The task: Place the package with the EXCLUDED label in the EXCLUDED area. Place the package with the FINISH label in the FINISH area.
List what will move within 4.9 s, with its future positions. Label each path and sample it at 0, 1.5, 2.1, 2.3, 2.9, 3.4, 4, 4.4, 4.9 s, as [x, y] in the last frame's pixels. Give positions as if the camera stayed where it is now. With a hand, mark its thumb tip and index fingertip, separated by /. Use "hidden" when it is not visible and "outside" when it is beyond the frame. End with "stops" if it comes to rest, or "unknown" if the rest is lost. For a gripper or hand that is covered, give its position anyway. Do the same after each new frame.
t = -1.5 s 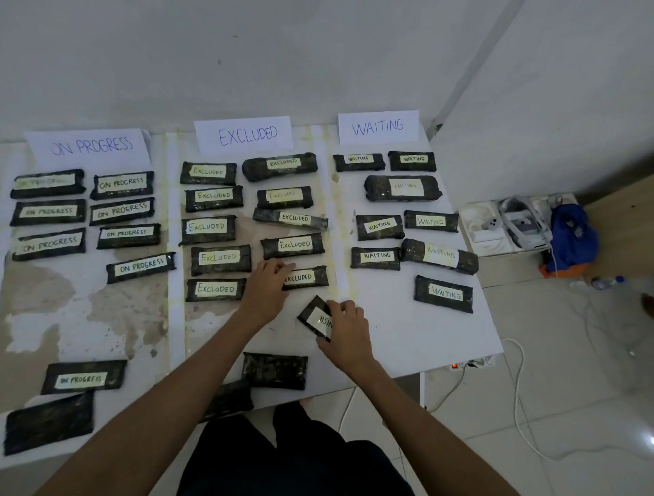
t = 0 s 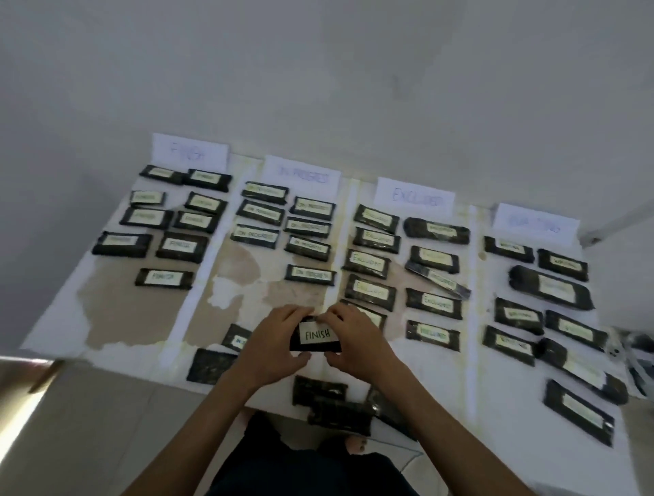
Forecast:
black package labeled FINISH: [316, 333] [111, 273] stops
wide black package labeled WAITING: [213, 367] [213, 367] [213, 367] [208, 360] [221, 324] [240, 320] [360, 343] [466, 371] [512, 376]
left hand: [312, 349]/[312, 307] [100, 319]/[97, 301] [174, 381]/[176, 354] [174, 378]/[177, 352] [191, 328]/[198, 301] [234, 345]/[230, 299] [349, 365]/[353, 319] [455, 387]/[462, 349] [499, 392]/[508, 359]
right hand: [327, 353]/[321, 319] [115, 294]/[114, 277] [220, 392]/[215, 353] [221, 386]/[218, 357] [224, 327]/[224, 314] [228, 322]/[232, 316] [392, 366]/[396, 356] [496, 412]/[498, 403] [510, 418]/[519, 405]

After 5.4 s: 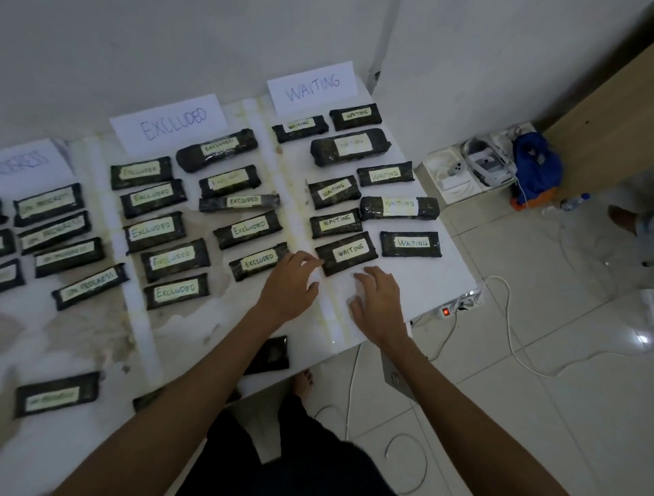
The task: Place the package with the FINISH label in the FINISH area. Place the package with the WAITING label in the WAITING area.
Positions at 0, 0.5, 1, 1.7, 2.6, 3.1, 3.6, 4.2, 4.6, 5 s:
wide black package labeled ON PROGRESS: [267, 356] [256, 357] [258, 336] [220, 343] outside [2, 324] outside stops
slim black package labeled ON PROGRESS: [57, 395] [57, 395] [57, 395] [57, 395] [57, 395] [57, 395] [71, 381] [91, 326] [72, 331] [79, 329]
left hand: [314, 282]/[319, 261] [238, 367]/[241, 343] [223, 339]/[230, 319] [215, 374]/[200, 328] outside outside [0, 399]/[11, 373] [34, 380]/[34, 353] [49, 413]/[55, 380] [107, 443]/[123, 405]
right hand: [356, 300]/[357, 278] [278, 384]/[265, 352] [278, 327]/[267, 320] [229, 327]/[221, 323] [46, 353]/[43, 348] [50, 377]/[47, 363] [88, 392]/[64, 375] [100, 341]/[82, 321] [106, 361]/[82, 346] [215, 442]/[192, 404]

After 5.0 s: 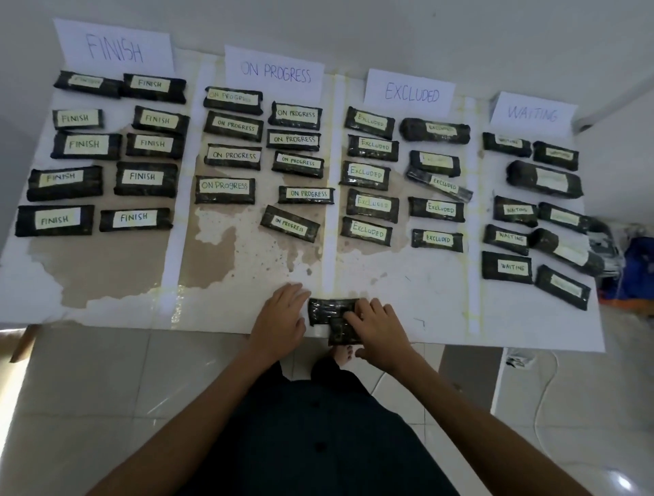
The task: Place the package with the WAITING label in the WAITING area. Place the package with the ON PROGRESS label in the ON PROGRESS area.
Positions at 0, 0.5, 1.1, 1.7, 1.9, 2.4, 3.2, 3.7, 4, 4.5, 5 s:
black package labeled WAITING: [354, 331] [373, 290] [360, 265] [422, 286] [473, 299] [514, 299] [521, 301] stops
glossy black package labeled ON PROGRESS: [332, 311] [332, 311] [332, 311] [332, 311] [332, 311] [332, 311] [341, 308] [346, 292] [349, 294] [296, 289] [222, 224]
left hand: [300, 319]/[305, 297] [329, 304]/[335, 276] [351, 293]/[343, 257] [415, 283]/[413, 271] [460, 297]/[457, 281] [467, 301]/[473, 280] [341, 330]/[348, 299] [342, 295]/[346, 279] [342, 294]/[348, 278] [291, 283]/[291, 262] [210, 252]/[196, 225]
right hand: [364, 361]/[355, 324] [374, 300]/[371, 287] [362, 270]/[361, 260] [419, 308]/[430, 270] [478, 319]/[479, 286] [527, 309]/[517, 283] [387, 302]/[377, 278] [367, 299]/[364, 272] [366, 295]/[364, 267] [318, 293]/[302, 270] [231, 235]/[234, 214]

